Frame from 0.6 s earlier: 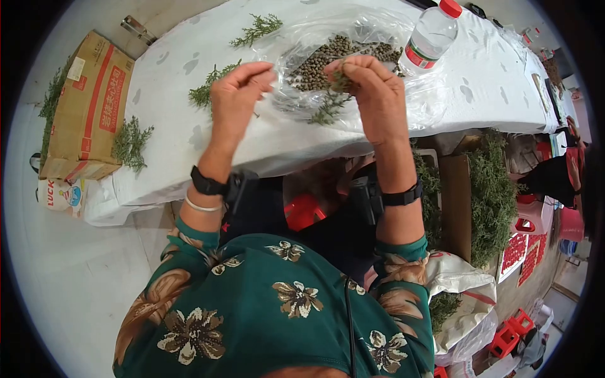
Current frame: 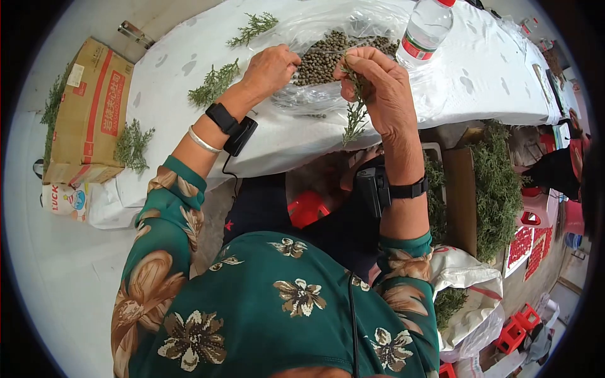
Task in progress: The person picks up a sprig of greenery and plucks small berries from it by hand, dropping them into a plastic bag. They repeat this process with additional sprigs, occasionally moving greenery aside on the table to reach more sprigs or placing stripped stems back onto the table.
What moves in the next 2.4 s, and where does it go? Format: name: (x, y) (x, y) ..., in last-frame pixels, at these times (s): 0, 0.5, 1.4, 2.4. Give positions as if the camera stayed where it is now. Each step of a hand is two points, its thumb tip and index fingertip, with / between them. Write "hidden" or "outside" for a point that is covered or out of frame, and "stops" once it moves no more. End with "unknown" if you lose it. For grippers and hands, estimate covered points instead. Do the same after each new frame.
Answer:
green cypress sprig: (355, 109) (353, 106) (348, 105) (339, 105)
left hand: (291, 66)/(297, 63) (294, 59)/(297, 56) (303, 61)/(315, 52) (298, 63)/(308, 56)
right hand: (357, 56)/(349, 58) (352, 56)/(346, 58) (343, 60)/(337, 63) (331, 65)/(326, 67)

